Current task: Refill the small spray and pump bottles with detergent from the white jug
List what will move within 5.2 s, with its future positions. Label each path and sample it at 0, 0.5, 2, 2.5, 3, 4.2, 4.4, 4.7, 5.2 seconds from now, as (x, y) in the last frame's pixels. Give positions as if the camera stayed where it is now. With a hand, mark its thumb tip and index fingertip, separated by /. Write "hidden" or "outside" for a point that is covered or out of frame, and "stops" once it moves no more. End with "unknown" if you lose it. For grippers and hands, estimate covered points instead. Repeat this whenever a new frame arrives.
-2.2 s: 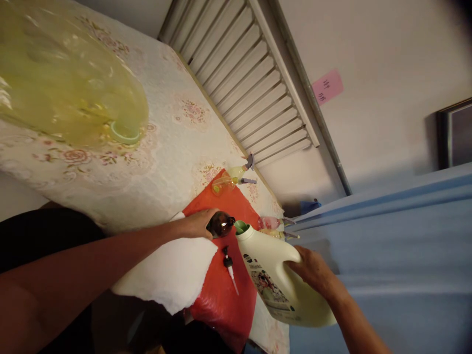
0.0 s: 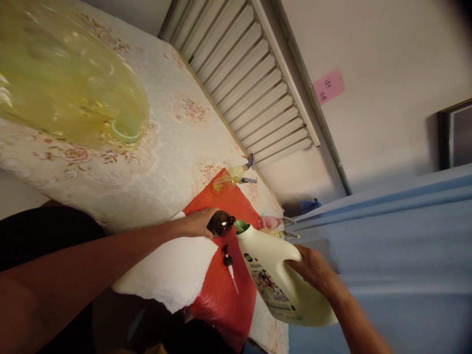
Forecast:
white detergent jug: (279, 278) (279, 279) (269, 235) (257, 213) (243, 207) (247, 217) stops
dark green pump bottle: (220, 223) (220, 224) hidden (223, 225) (222, 235) (235, 279) stops
black pump head with tube: (229, 261) (229, 261) (229, 261) (229, 261) (229, 261) (283, 299) (303, 299) (312, 292) (270, 278)
right hand: (292, 261)/(287, 260) (292, 261)/(288, 260) (283, 240)/(282, 233) (268, 224)/(271, 218) (253, 224)/(253, 215) (280, 302)/(277, 290) (299, 305)/(296, 290) (307, 298)/(305, 281) (267, 283)/(265, 270)

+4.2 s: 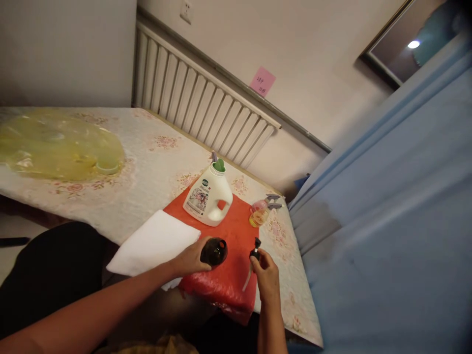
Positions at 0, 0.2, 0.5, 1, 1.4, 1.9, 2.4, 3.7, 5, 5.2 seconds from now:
black pump head with tube: (255, 253) (264, 242) (258, 228) (232, 235) (230, 237) (225, 242) (226, 243) stops
right hand: (252, 256)/(254, 250) (260, 248)/(263, 240) (254, 233)/(258, 225) (230, 239)/(233, 233) (226, 243)/(228, 235) (222, 249)/(223, 242) stops

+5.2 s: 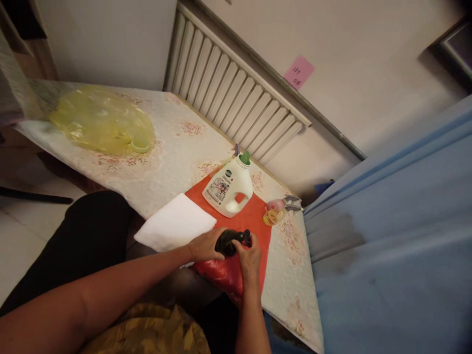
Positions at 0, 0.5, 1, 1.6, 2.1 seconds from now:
left hand: (222, 258)/(230, 232) (222, 258)/(230, 231) (222, 259)/(227, 226) (205, 225)/(212, 215) (201, 221)/(205, 209)

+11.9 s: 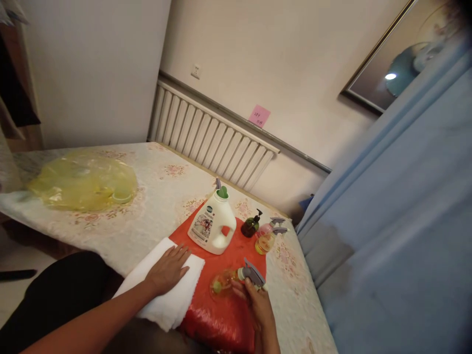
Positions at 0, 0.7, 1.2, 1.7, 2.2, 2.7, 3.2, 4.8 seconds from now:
clear yellow spray bottle: (223, 282) (222, 285) (223, 283) (223, 281) (224, 281) (225, 285) (213, 275) (193, 240)
grey trigger spray head with tube: (252, 274) (248, 277) (248, 277) (247, 274) (247, 275) (250, 277) (274, 268) (238, 267)
left hand: (187, 265)/(192, 252) (189, 270)/(194, 253) (208, 300)/(218, 275) (214, 297)/(219, 268) (219, 301)/(222, 261) (219, 303)/(225, 268) (205, 288)/(217, 258) (187, 251)/(198, 229)
right hand: (246, 279)/(244, 274) (241, 280)/(236, 274) (241, 279)/(236, 273) (240, 276)/(235, 270) (240, 276)/(234, 273) (242, 279)/(237, 276) (265, 264)/(261, 262) (235, 272)/(235, 285)

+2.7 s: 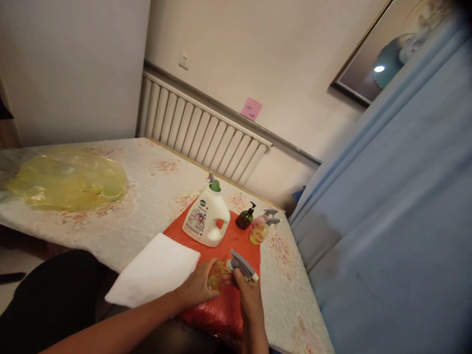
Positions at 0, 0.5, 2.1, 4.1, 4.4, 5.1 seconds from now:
clear yellow spray bottle: (219, 274) (208, 266) (187, 234) stops
grey trigger spray head with tube: (243, 265) (265, 255) (232, 258) hidden hidden hidden
left hand: (214, 292)/(220, 259) (200, 278)/(211, 250) (181, 245)/(191, 223) stops
right hand: (235, 267)/(230, 265) (256, 252)/(252, 250) (230, 262)/(230, 274) (222, 225)/(222, 225) unknown

